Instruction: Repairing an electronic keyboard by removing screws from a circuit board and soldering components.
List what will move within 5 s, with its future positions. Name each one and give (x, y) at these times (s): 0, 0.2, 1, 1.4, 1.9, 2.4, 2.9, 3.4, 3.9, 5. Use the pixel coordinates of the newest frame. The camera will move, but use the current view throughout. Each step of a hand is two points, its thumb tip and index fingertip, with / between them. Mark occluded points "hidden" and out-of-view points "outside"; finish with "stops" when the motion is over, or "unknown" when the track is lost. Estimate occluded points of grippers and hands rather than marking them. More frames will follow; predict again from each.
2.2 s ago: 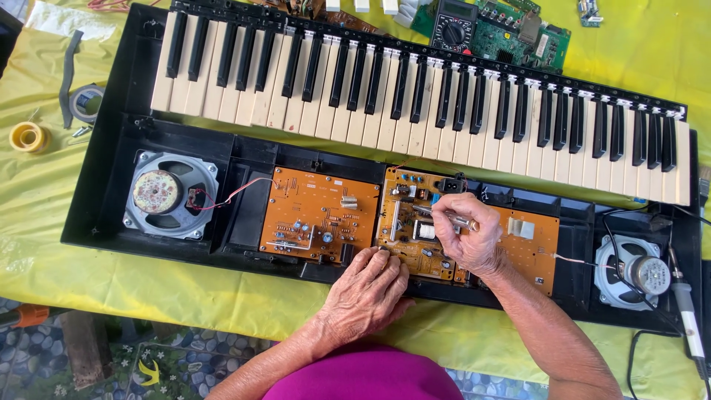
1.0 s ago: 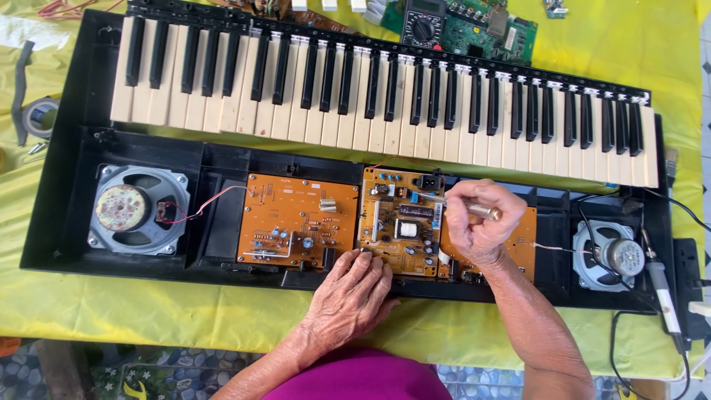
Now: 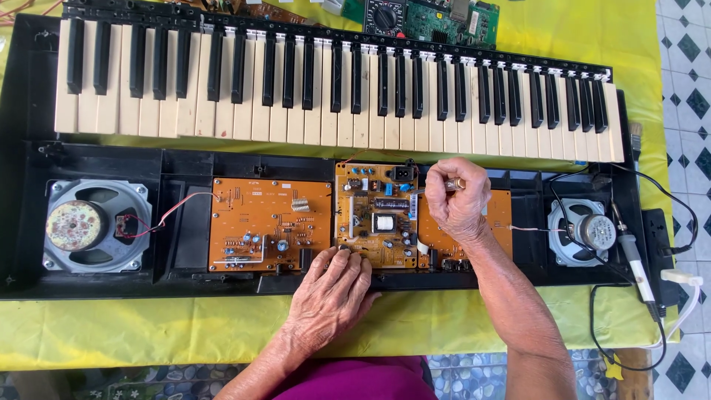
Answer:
clear-handled tester screwdriver with brass cap: (444, 187) (444, 189) (442, 190) (441, 191) (440, 189) (435, 191) (441, 192) (440, 189) (429, 194) (354, 185)
left hand: (378, 289)/(367, 261) (378, 287)/(367, 261) (381, 287)/(368, 261) (382, 289)/(371, 258) (383, 290)/(371, 257) (383, 289)/(370, 258) (378, 295)/(361, 262) (354, 278)/(354, 272) (370, 293)/(355, 273) (303, 281)/(275, 246)
right hand: (440, 169)/(443, 168) (439, 171)/(444, 169) (438, 171)/(443, 170) (434, 173)/(431, 178) (426, 178)/(434, 173) (422, 178)/(419, 188) (428, 176)/(423, 178) (420, 171)/(430, 171) (420, 194)/(432, 172) (343, 180)/(350, 166)

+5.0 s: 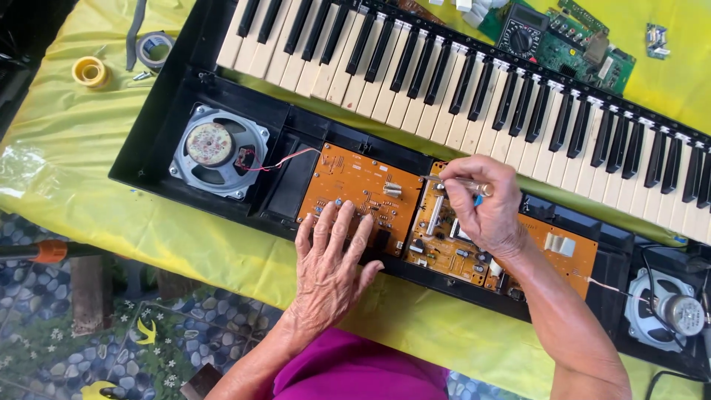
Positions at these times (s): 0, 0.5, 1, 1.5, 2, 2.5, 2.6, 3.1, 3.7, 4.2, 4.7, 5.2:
clear-handled tester screwdriver with brass cap: (460, 184) (453, 186) (453, 181) (453, 182) (453, 184) (453, 183) (453, 182) (455, 182) (455, 183) (454, 183) (453, 183) (485, 184)
left hand: (382, 259)/(370, 218) (381, 263)/(369, 219) (382, 257)/(369, 218) (385, 236)/(370, 198) (353, 217)/(356, 193) (351, 224)/(357, 196) (352, 224)/(358, 198) (350, 228)/(359, 199) (351, 222)/(341, 216) (349, 219)/(339, 221) (352, 220)/(341, 220) (450, 278)/(450, 239)
right hand: (450, 177)/(464, 165) (443, 184)/(456, 169) (439, 176)/(456, 164) (437, 176)/(456, 166) (439, 176)/(456, 167) (441, 174)/(456, 167) (441, 174)/(456, 167) (441, 173)/(457, 165) (442, 173)/(457, 165) (443, 173)/(458, 165) (442, 174)/(457, 165) (480, 172)/(494, 166)

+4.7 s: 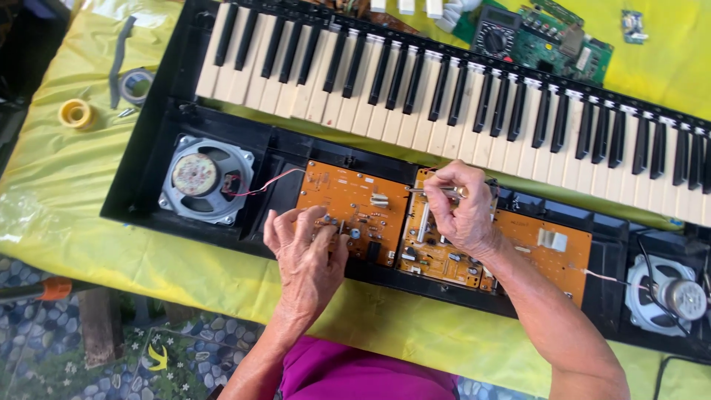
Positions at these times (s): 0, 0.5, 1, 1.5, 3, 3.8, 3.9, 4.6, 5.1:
clear-handled tester screwdriver with brass cap: (439, 191) (469, 191) (476, 199) (459, 194) (485, 207) stops
left hand: (343, 236)/(332, 238) (444, 286)/(439, 248) (456, 288)/(437, 241) (457, 287)/(436, 244) (455, 283)/(434, 250) stops
right hand: (428, 183)/(441, 173) (463, 179)/(476, 173) (463, 188)/(469, 184) (448, 192)/(455, 182) (467, 202)/(481, 194) (469, 201)/(482, 196) (468, 202)/(480, 198) (464, 205)/(479, 204) (470, 202)/(486, 202)

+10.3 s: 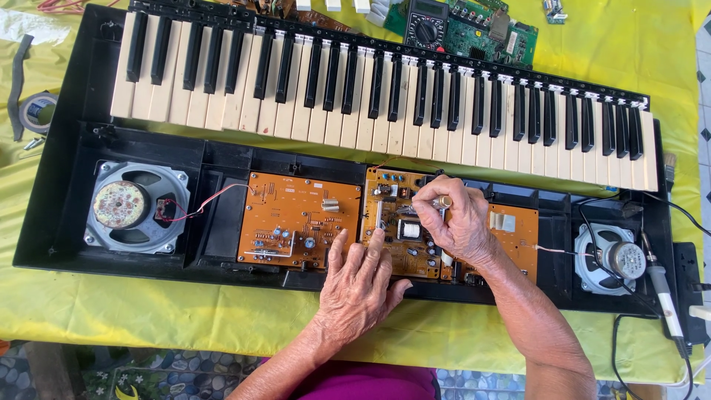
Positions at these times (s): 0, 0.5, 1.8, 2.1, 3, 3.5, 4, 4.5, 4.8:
right hand: (418, 200)/(428, 196) (414, 203)/(423, 197) (410, 208)/(418, 200) (410, 208)/(418, 200) (417, 208)/(425, 204) (415, 211)/(422, 205) stops

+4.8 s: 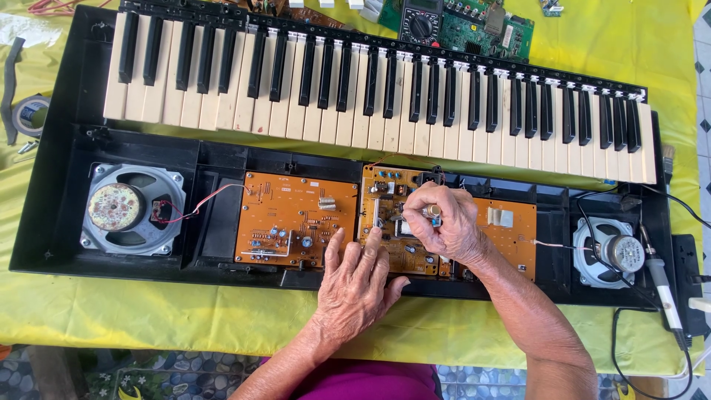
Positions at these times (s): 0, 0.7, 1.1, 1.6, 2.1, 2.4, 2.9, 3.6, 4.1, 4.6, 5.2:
clear-handled tester screwdriver with brass cap: (418, 212) (419, 215) (417, 215) (428, 208) (493, 174) (489, 176) (473, 176) (480, 178) (468, 173) (464, 191) (463, 193)
right hand: (407, 210)/(414, 205) (407, 212)/(412, 207) (408, 212)/(414, 207) (428, 198)/(434, 197) (520, 156)/(511, 152) (499, 155)/(498, 156) (472, 162)/(474, 160) (489, 169)/(484, 168) (468, 167)/(467, 166) (456, 180)/(459, 196) (460, 175)/(459, 194)

